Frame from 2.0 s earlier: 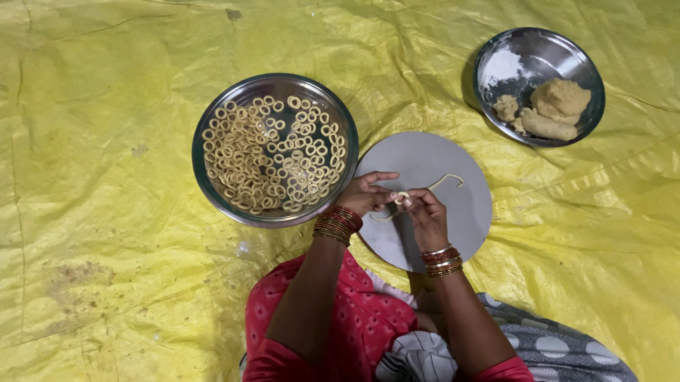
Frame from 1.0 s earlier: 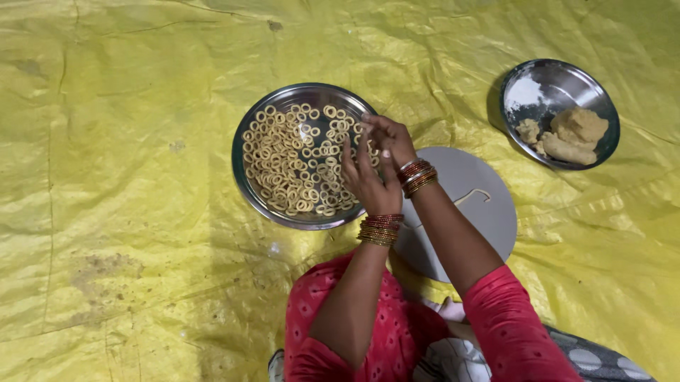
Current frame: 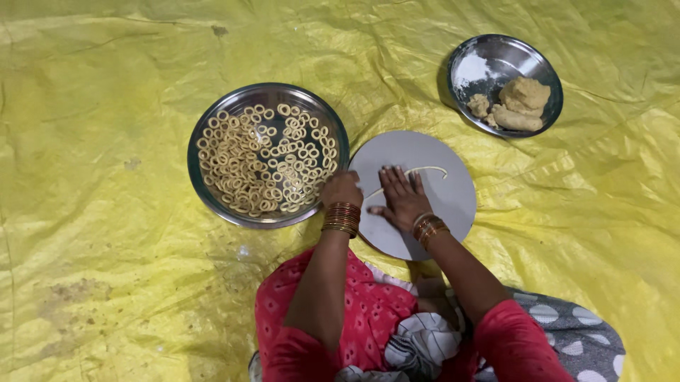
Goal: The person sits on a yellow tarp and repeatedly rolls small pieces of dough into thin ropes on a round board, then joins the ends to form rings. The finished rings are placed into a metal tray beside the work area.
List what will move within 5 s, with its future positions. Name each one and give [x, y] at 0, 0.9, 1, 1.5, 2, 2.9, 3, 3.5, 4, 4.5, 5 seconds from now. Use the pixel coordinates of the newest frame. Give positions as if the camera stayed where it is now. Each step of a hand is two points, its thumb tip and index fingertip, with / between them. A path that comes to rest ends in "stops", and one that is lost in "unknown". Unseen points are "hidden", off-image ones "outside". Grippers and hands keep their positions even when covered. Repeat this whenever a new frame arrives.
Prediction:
long thin dough rope: [404, 174] [402, 189] [399, 184] [399, 187] [390, 167] [400, 193] [400, 197] [390, 184] [410, 205] [410, 214] [399, 179]
left hand: [357, 190]/[356, 183] [317, 139]/[308, 130] [319, 136]/[310, 126] [320, 140]/[312, 130] [322, 140]/[312, 129] [322, 139]/[310, 129] [324, 139]/[311, 128] [321, 139]/[310, 128] [322, 139]/[313, 129] [321, 138]/[314, 128] [326, 142]/[320, 132]
right hand: [370, 211]/[383, 171] [377, 240]/[390, 195] [375, 233]/[386, 190] [375, 236]/[384, 193] [351, 206]/[359, 163] [374, 245]/[384, 199] [380, 254]/[389, 206] [349, 228]/[356, 185] [378, 247]/[385, 201] [382, 258]/[391, 212] [361, 198]/[378, 159]

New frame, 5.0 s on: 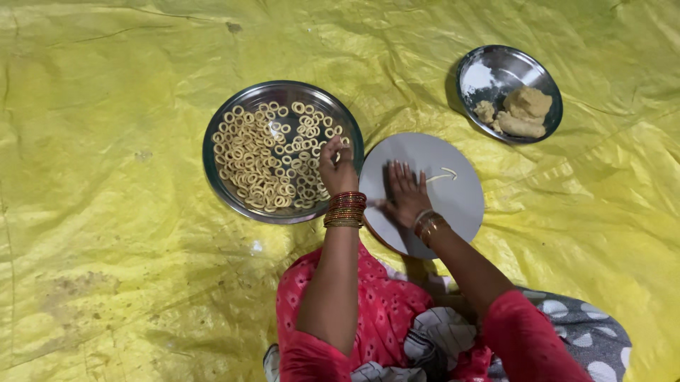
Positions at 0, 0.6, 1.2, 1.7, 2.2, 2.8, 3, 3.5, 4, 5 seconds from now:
long thin dough rope: [414, 185] [408, 181] [413, 216] [418, 209] [413, 206] [411, 203] [412, 209] stops
left hand: [346, 147]/[340, 137] [346, 145]/[340, 137] [388, 180]/[382, 173] [377, 213]/[376, 207] [359, 157]/[356, 153] [367, 173]/[367, 170] [377, 213]/[374, 203] [396, 207]/[391, 203] [400, 182]/[397, 178] [413, 190]/[429, 184]
right hand: [375, 203]/[391, 165] [369, 201]/[385, 163] [422, 228]/[439, 196] [389, 253]/[402, 212] [386, 248]/[399, 206] [380, 239]/[393, 199] [397, 235]/[415, 198] [407, 216]/[406, 195] [409, 205]/[405, 198] [417, 204]/[407, 200]

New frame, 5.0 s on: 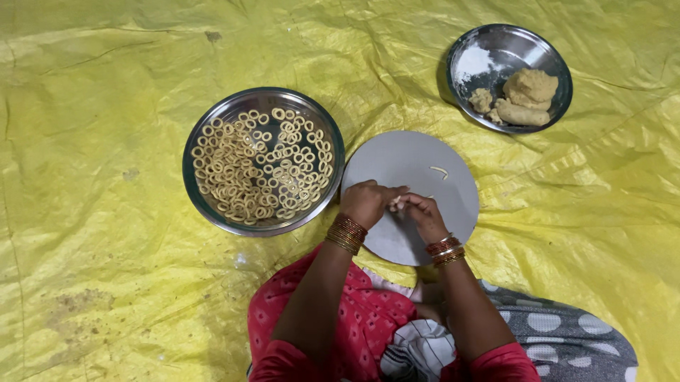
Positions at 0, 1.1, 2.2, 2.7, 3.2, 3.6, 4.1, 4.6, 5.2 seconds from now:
small dough ring: [398, 203] [381, 189] [390, 199] [378, 182] [300, 139] [310, 149] stops
left hand: [390, 194]/[407, 187] [381, 187]/[376, 171] [387, 197]/[387, 183] [359, 160]/[349, 150] [322, 149]/[306, 133] [387, 220]/[385, 210] [365, 197]/[368, 192] [354, 161]/[345, 149] [349, 158]/[342, 145]
right hand: [403, 206]/[393, 203] [387, 209]/[387, 199] [401, 201]/[395, 196] [392, 181]/[388, 179] [326, 146]/[321, 128] [433, 195]/[419, 179] [436, 209]/[434, 202] [385, 240]/[401, 198] [373, 234]/[395, 196]

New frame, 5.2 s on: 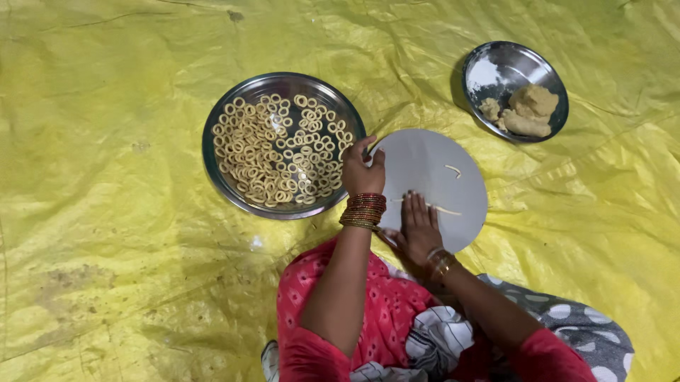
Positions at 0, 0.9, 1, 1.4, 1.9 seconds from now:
long thin dough rope: [425, 206] [425, 208] [428, 196] [425, 200] [430, 179]
right hand: [387, 228]/[409, 193] [383, 235]/[400, 199] [385, 215]/[398, 179] [383, 222]/[399, 187] [383, 186]/[400, 155]

